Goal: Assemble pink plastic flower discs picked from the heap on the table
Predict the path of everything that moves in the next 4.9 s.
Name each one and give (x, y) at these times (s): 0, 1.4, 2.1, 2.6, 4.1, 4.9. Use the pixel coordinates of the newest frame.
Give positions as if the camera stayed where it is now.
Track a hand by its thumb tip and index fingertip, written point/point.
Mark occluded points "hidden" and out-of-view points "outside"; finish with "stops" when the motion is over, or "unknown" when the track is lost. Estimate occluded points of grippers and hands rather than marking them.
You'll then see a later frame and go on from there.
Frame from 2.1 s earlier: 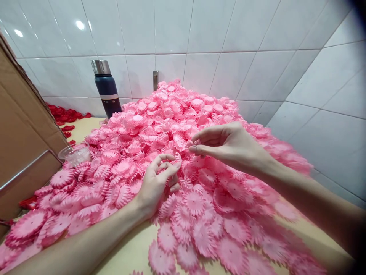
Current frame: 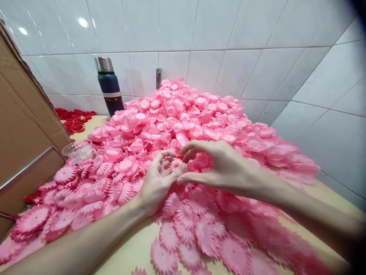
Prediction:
pink plastic flower assembly: (177, 164) (185, 160) (186, 163) (186, 165) (189, 162) (188, 168)
left hand: (187, 165)/(176, 158) (184, 162)/(180, 166) (186, 162)/(183, 164) (186, 161)/(184, 165) (185, 162)/(180, 158) (193, 171)/(188, 162)
right hand: (183, 173)/(182, 160) (183, 169)/(182, 147) (186, 170)/(182, 157) (191, 169)/(179, 145) (193, 174)/(186, 155) (183, 167)/(188, 155)

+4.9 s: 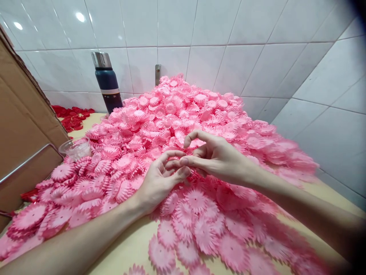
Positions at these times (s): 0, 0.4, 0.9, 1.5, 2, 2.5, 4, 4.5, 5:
pink plastic flower assembly: (186, 165) (182, 165) (175, 167) (181, 161) (185, 158) (184, 161) (174, 167) (173, 158) (174, 155)
left hand: (191, 168)/(187, 159) (187, 167)/(181, 161) (172, 155)/(169, 159) (186, 165)/(175, 157) (188, 163)/(187, 156) (188, 165)/(188, 161) (175, 157)/(171, 165) (177, 156)/(171, 158) (180, 161)/(169, 154)
right hand: (181, 164)/(187, 152) (179, 170)/(184, 163) (187, 180)/(182, 180) (186, 158)/(191, 156) (184, 157)/(194, 149) (180, 162)/(190, 153) (185, 181)/(182, 192) (191, 128)/(198, 119) (178, 152)/(185, 147)

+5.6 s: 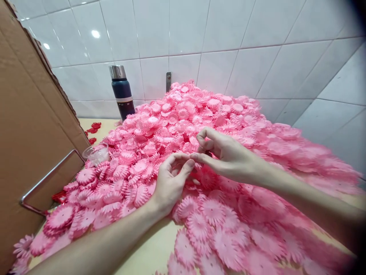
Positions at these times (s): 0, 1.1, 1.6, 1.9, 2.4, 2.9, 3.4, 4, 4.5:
right hand: (192, 157)/(202, 151) (194, 160)/(196, 151) (198, 159)/(199, 150) (192, 157)/(196, 150) (195, 160)/(193, 149) (191, 165)/(190, 154) (199, 163)/(192, 147) (201, 163)/(188, 146) (200, 166)/(191, 152)

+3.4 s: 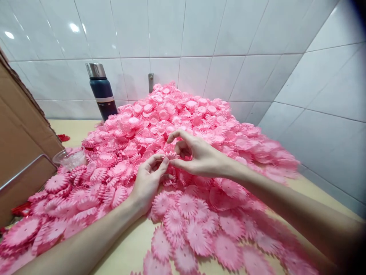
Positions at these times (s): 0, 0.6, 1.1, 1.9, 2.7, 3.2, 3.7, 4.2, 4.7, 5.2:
right hand: (175, 162)/(168, 147) (176, 162)/(164, 146) (175, 165)/(167, 152) (181, 143)/(179, 134) (172, 157)/(172, 154) (169, 158)/(172, 154) (169, 159)/(169, 154) (174, 157)/(170, 149) (173, 158)/(176, 153) (169, 160)/(166, 147)

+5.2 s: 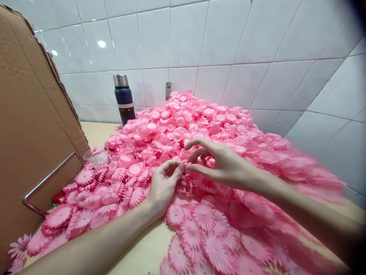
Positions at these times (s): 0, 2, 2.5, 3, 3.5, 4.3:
pink plastic flower assembly: (186, 163) (190, 167) (191, 162) (190, 165) (187, 162) (179, 175)
left hand: (187, 164)/(186, 165) (188, 166)/(184, 168) (190, 166)/(187, 168) (193, 168)/(191, 172) (188, 166)/(187, 170) (182, 168)/(182, 175)
right hand: (188, 166)/(185, 152) (222, 130)/(231, 126) (193, 166)/(194, 155) (187, 163)/(198, 158) (189, 167)/(191, 156) (190, 182)/(185, 189)

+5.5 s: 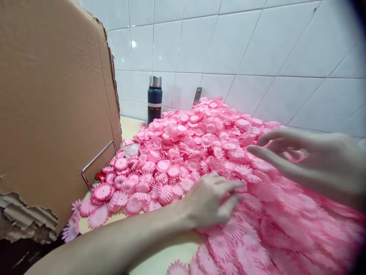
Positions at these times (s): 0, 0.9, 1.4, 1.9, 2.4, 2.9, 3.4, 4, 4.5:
left hand: (241, 197)/(250, 188) (253, 230)/(254, 220) (247, 222)/(247, 214) (248, 225)/(251, 217) (245, 224)/(247, 218) (248, 223)/(245, 215) (246, 223)/(246, 216) (251, 224)/(247, 217) (251, 223)/(248, 216)
right hand: (241, 153)/(248, 152) (181, 145)/(179, 124) (185, 141)/(185, 138) (170, 138)/(169, 138) (153, 157)/(152, 150) (166, 135)/(158, 125) (182, 158)/(175, 159) (185, 143)/(174, 138) (186, 148)/(179, 146)

